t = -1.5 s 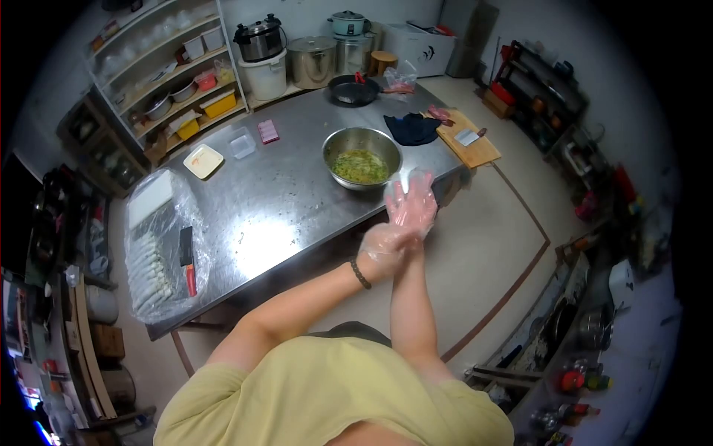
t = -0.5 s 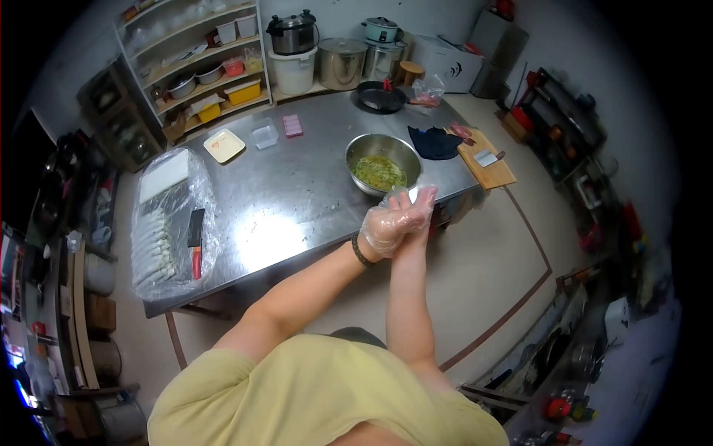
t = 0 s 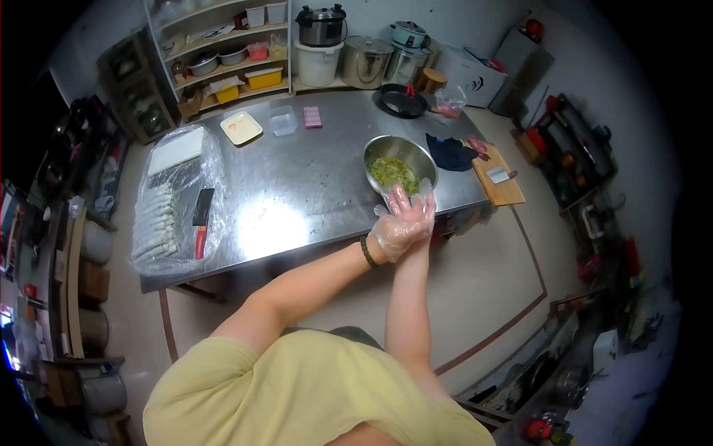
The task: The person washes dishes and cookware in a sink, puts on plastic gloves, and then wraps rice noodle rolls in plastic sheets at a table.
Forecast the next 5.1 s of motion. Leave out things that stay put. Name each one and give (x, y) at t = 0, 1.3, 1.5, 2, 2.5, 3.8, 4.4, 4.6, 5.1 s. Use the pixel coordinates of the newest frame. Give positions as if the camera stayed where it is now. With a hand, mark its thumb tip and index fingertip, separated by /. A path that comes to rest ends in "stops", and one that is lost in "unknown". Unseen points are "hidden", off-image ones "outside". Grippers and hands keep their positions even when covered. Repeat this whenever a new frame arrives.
stack of white rice noodle sheets: (176, 151) (176, 151) (176, 151) (176, 151) (174, 151) hidden (324, 182) (327, 192) (328, 201)
left hand: (417, 226)/(430, 214) (335, 270)/(343, 253) (213, 199)/(213, 192) (151, 177)/(156, 179) (148, 157)/(157, 166) unknown
right hand: (435, 199)/(416, 190) (382, 190)/(373, 206) (318, 171)/(313, 175) (199, 160)/(195, 163) (192, 133)/(192, 144) unknown

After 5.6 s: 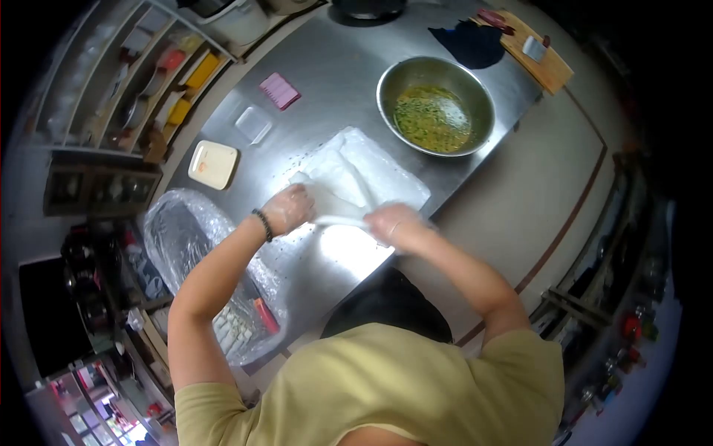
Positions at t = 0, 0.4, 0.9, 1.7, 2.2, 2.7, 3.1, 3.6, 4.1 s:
stack of white rice noodle sheets: (359, 184) (339, 211) (335, 215) (345, 213) stops
thin white rice noodle sheet: hidden hidden hidden hidden hidden hidden (328, 223) (324, 226) (358, 152)
left hand: (306, 216)/(306, 216) (268, 267)/(274, 259) (291, 237)/(291, 235) (264, 204)/(265, 208) (248, 212)/(249, 219) (283, 245)/(285, 248) (318, 272)/(319, 276) (332, 262)/(332, 262) (408, 196)/(407, 198)
right hand: (378, 233)/(375, 226) (319, 296)/(320, 290) (325, 290)/(327, 275) (390, 172)/(387, 165) (405, 156)/(406, 155) (289, 210)/(289, 210) (274, 228)/(276, 227) (258, 214)/(261, 213) (311, 112)/(309, 112)

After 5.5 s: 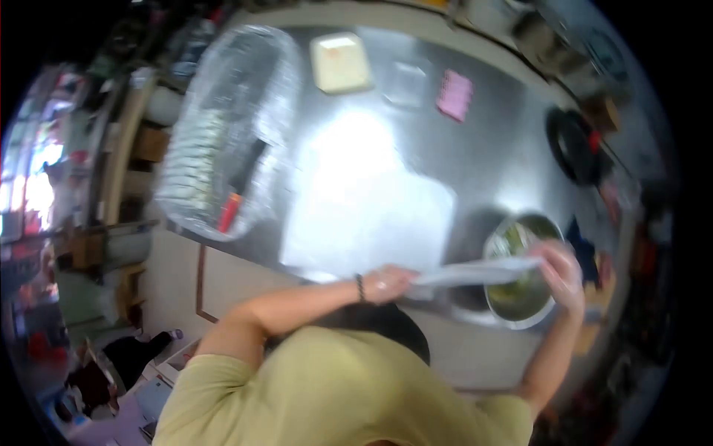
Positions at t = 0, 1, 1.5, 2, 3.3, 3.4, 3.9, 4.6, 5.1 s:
thin white rice noodle sheet: (474, 272) (237, 78) stops
left hand: (406, 286)/(418, 275) (207, 81)/(206, 81) (228, 54)/(232, 49) (450, 191)/(444, 189) (443, 189)/(439, 183) (443, 192)/(439, 187) (454, 204)/(451, 194) (324, 157)/(350, 169) (432, 191)/(442, 182)
right hand: (539, 262)/(533, 252) (276, 65)/(283, 61) (300, 170)/(303, 166) (417, 287)/(422, 280) (433, 318)/(435, 313) (432, 320)/(436, 315) (423, 313)/(430, 307) (340, 223)/(338, 215) (384, 295)/(386, 287)

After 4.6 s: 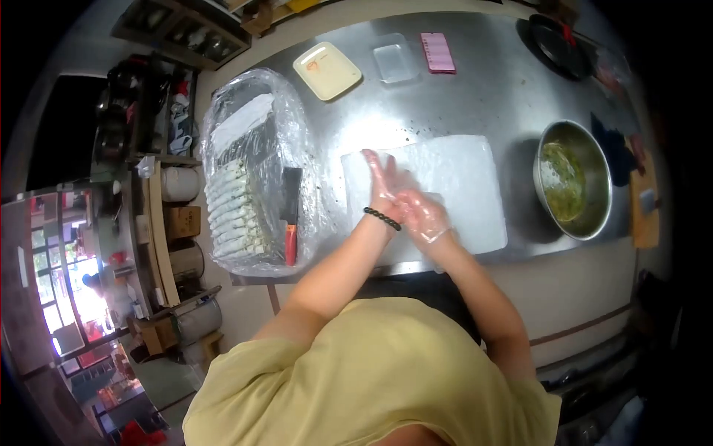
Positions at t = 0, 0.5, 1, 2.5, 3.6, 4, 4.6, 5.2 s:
left hand: (362, 152)/(386, 156) (466, 144)/(470, 132) (480, 143)/(479, 140) (369, 134)/(367, 131) (346, 164)/(345, 164) (350, 162)/(348, 164) (349, 157)/(346, 158) (337, 166)/(339, 155)
right hand: (404, 204)/(399, 198) (468, 257)/(467, 249) (504, 302)/(505, 298) (502, 293)/(503, 288) (462, 233)/(463, 225) (418, 200)/(418, 194) (428, 203)/(426, 198) (358, 159)/(353, 159)

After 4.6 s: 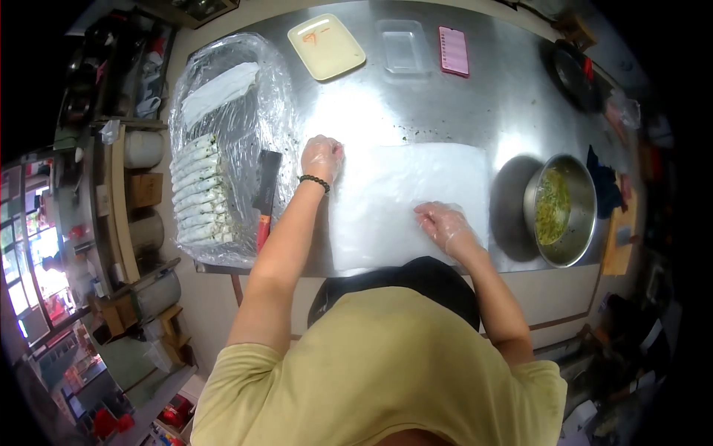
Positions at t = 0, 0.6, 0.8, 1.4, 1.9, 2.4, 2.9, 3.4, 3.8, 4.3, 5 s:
thin white rice noodle sheet: hidden hidden (407, 207) (405, 213) (431, 207) (462, 206) (466, 216) (505, 215) (468, 161) (212, 84) (219, 92)
left hand: (339, 148)/(335, 148) (324, 157)/(329, 145) (325, 166)/(336, 155) (329, 224)/(337, 201) (423, 268)/(415, 268) (460, 251)/(450, 251) (453, 247)/(431, 224) (471, 258)/(486, 242) (411, 182)/(402, 173) (170, 94)/(168, 95) (312, 150)/(315, 142)
right hand: (423, 217)/(421, 211) (350, 154)/(345, 152) (353, 160)/(348, 157) (373, 200)/(370, 191) (460, 178)/(452, 174) (453, 165)/(444, 154) (468, 169)/(464, 167) (553, 190)/(549, 182) (522, 123)/(513, 112) (245, 46)/(245, 45) (393, 114)/(394, 118)

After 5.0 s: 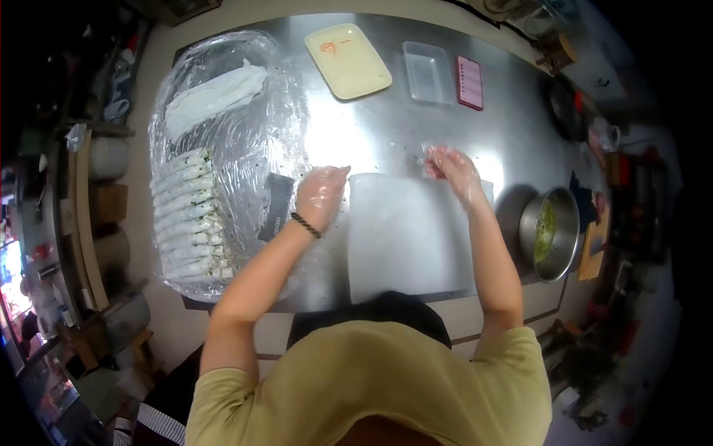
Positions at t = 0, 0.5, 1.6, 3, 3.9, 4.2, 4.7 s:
thin white rice noodle sheet: hidden hidden hidden hidden (432, 242) (431, 242) (441, 258)
left hand: (335, 178)/(338, 170) (357, 176)/(354, 175) (356, 183)/(351, 182) (358, 177)/(353, 176) (351, 193)/(362, 186) (355, 225)/(355, 221) (362, 287)/(371, 263)
right hand: (432, 152)/(427, 154) (498, 237)/(490, 235) (482, 236)/(474, 234) (402, 198)/(403, 200) (383, 192)/(381, 188) (378, 212)/(370, 203) (422, 233)/(413, 228)

